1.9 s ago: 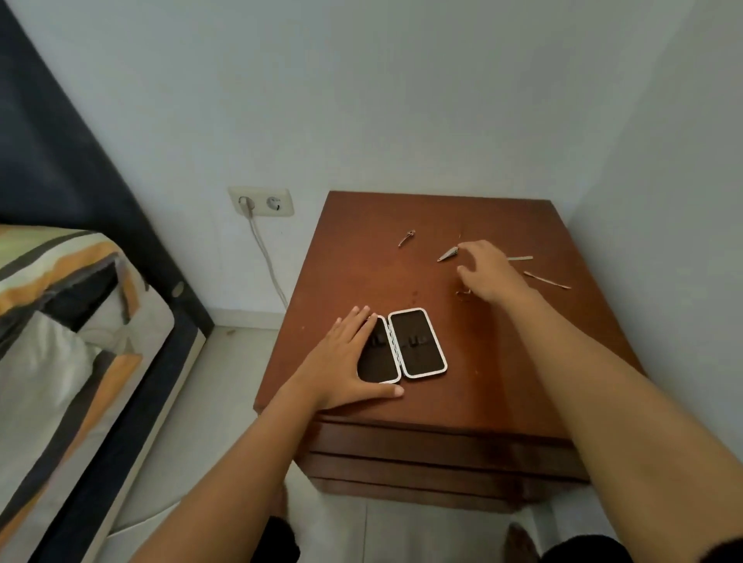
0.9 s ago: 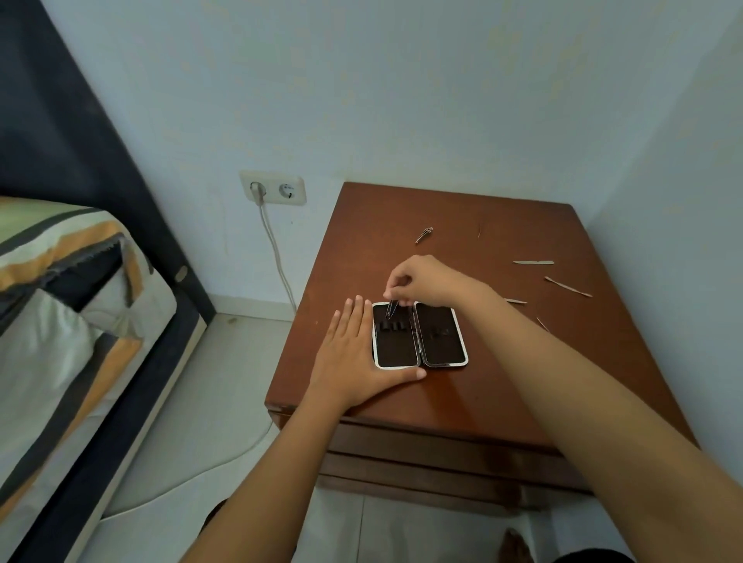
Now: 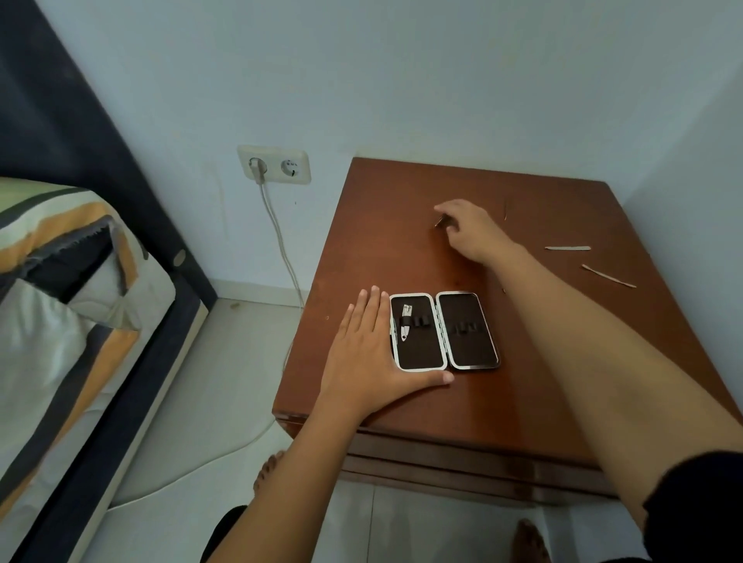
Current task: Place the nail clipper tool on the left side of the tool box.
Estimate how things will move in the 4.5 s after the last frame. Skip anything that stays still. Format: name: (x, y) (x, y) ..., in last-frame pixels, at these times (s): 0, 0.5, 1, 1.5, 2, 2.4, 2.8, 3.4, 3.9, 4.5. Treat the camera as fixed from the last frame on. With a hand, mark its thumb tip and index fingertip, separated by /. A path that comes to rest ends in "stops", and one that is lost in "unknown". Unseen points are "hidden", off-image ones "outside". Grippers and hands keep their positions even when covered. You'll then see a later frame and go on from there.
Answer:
silver slanted nail clipper: (441, 221) (432, 247) (427, 301) (423, 320) stops
small silver scissors: (550, 298) (550, 298) (550, 298) (550, 298) (550, 298) (550, 287) (528, 305) (524, 306) (499, 325) (446, 373)
left hand: (452, 378)/(384, 282) (452, 375)/(385, 282) (451, 375)/(394, 283) (445, 371)/(397, 287) (442, 372)/(395, 288) (443, 369)/(395, 288) (444, 369)/(396, 290) (444, 369)/(396, 288) (445, 373)/(395, 293) (428, 386)/(396, 312)
right hand: (455, 228)/(438, 211) (440, 243)/(430, 244) (421, 292)/(424, 285) (424, 305)/(419, 303) (447, 300)/(440, 288) (499, 298)/(492, 285) (521, 323)/(505, 321) (530, 309)/(530, 314) (506, 324)/(509, 333) (461, 367)/(470, 373)

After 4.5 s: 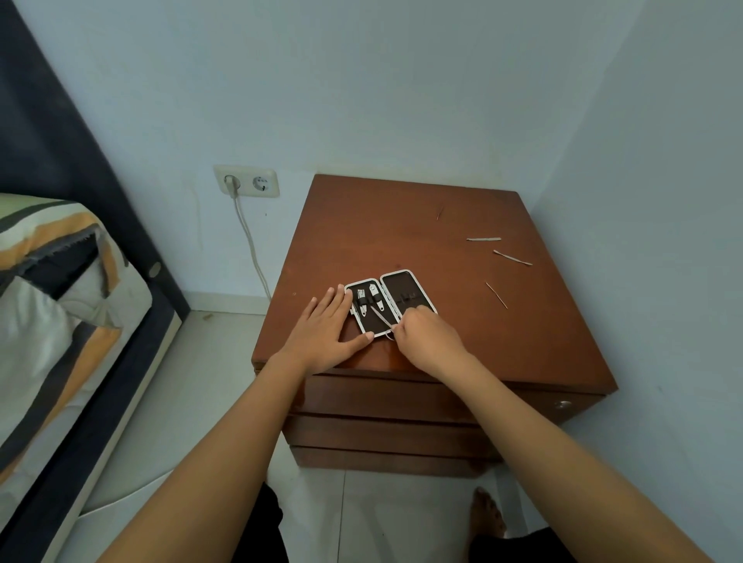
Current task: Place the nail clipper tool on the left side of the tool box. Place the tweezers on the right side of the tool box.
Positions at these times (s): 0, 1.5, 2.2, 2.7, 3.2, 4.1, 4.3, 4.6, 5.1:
metal tweezers: (441, 212) hidden (431, 254) (449, 302) (440, 303) (400, 272) (400, 270) (396, 275) hidden
right hand: (397, 320)/(406, 327) (417, 229)/(434, 212) (438, 269)/(430, 264) (461, 324)/(450, 316) (441, 306)/(444, 308) (389, 270)/(394, 247) (391, 271)/(393, 244) (391, 285)/(390, 262) (402, 302)/(400, 279)

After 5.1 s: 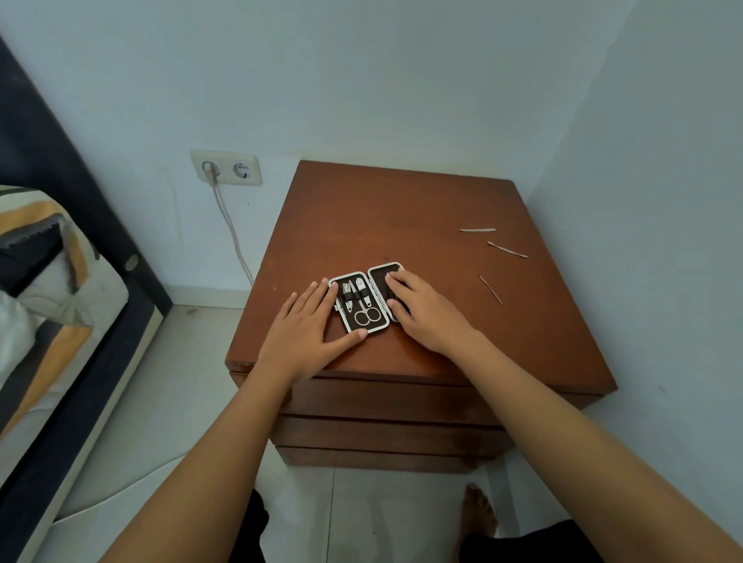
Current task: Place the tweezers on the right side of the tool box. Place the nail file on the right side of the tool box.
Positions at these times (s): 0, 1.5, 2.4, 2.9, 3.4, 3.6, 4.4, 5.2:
flat metal nail file: (477, 230) (477, 230) (477, 230) (477, 230) (454, 232) (437, 240) (423, 273) (437, 283)
right hand: (391, 297)/(389, 273) (394, 323)/(399, 290) (426, 247)/(453, 224) (415, 272)/(429, 250) (425, 255)/(446, 242) (425, 262)/(432, 259) (442, 279)/(418, 273) (440, 292)/(449, 295)

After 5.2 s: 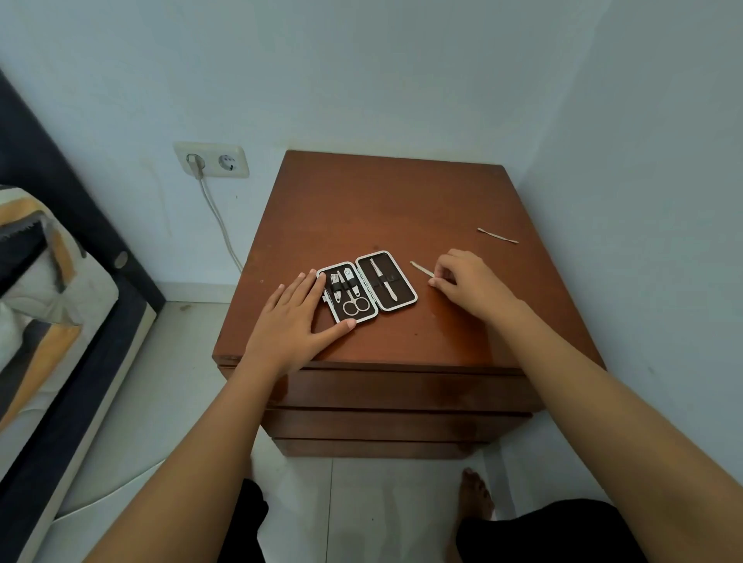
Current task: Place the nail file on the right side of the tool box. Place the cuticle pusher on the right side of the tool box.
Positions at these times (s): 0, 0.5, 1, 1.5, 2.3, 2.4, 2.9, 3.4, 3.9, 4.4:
flat metal nail file: (425, 270) (437, 274) (425, 268) (415, 273) (383, 299) (383, 300) (376, 294) (371, 279) stops
metal cuticle pusher: (497, 236) (497, 236) (497, 236) (497, 236) (497, 236) (497, 236) (497, 236) (497, 236) (489, 233) (504, 262)
right hand: (430, 280)/(439, 283) (438, 285)/(444, 288) (436, 272)/(441, 277) (429, 283)/(428, 283) (395, 302)/(392, 300) (396, 302)/(393, 299) (387, 303)/(385, 298) (379, 304)/(379, 281) (489, 246)/(496, 229) (508, 269)/(506, 259)

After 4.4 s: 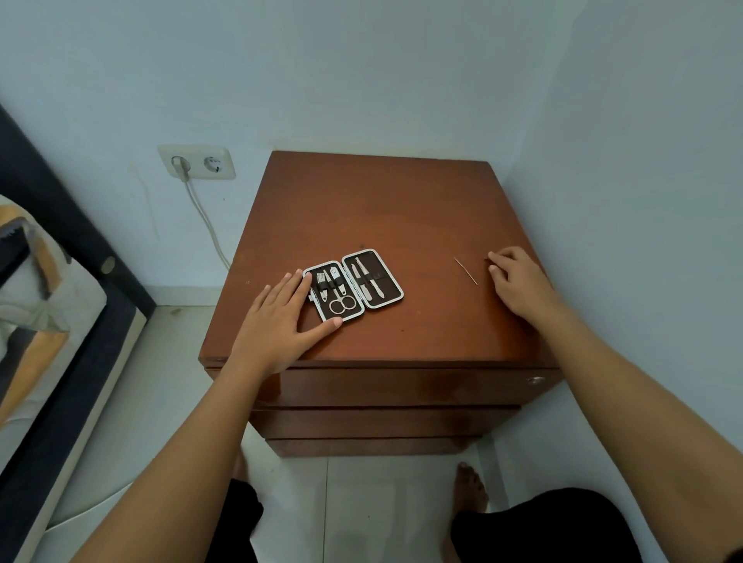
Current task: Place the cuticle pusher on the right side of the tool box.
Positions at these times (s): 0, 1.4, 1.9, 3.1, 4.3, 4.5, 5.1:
metal cuticle pusher: (489, 257) (504, 280) (490, 275) (380, 274) stops
thin metal pick: (466, 270) (466, 270) (466, 270) (466, 270) (399, 285) (389, 289) (381, 284)
right hand: (493, 264)/(491, 254) (515, 286)/(522, 293) (502, 285)/(502, 297) (389, 297)/(391, 280) (416, 289)/(413, 294) (402, 296)/(398, 298) (396, 287)/(387, 288)

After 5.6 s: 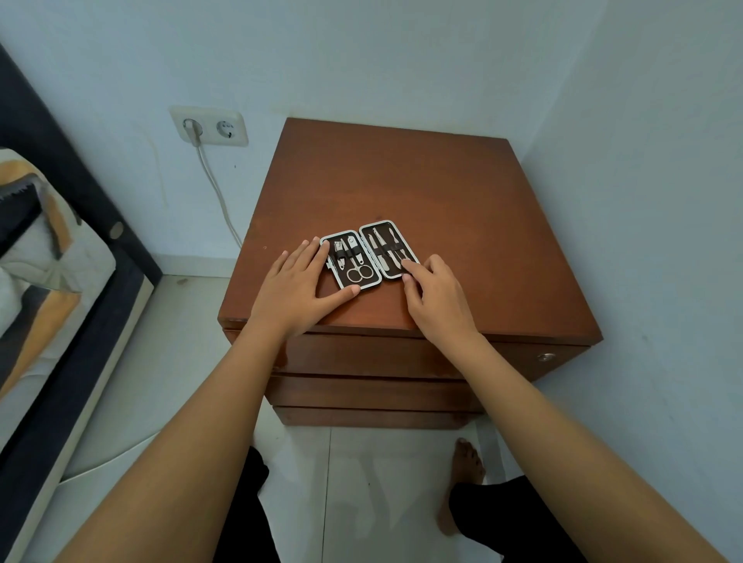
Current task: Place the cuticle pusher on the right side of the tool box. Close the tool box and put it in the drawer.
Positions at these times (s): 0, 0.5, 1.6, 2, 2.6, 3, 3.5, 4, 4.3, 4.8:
checkered manicure case: (370, 255) (371, 255) (387, 265) (387, 266) (392, 267) (392, 267) (392, 267) (392, 267) (391, 267) (389, 296)
wooden drawer: (402, 356) (402, 356) (402, 356) (402, 356) (403, 355) (407, 375) (410, 457) (400, 459) stops
left hand: (356, 288)/(327, 237) (358, 288)/(325, 234) (379, 276)/(353, 247) (369, 268)/(349, 247) (232, 324)/(234, 313) (229, 350)/(216, 340) (190, 478)/(170, 450) (288, 344)/(257, 315) (338, 297)/(306, 256) (339, 292)/(311, 251)
right hand: (408, 271)/(406, 258) (413, 256)/(417, 240) (419, 271)/(417, 267) (412, 266)/(416, 259) (593, 347)/(596, 340) (597, 371)/(595, 361) (653, 489)/(650, 465) (554, 373)/(552, 341) (408, 283)/(417, 236) (376, 316)/(381, 266)

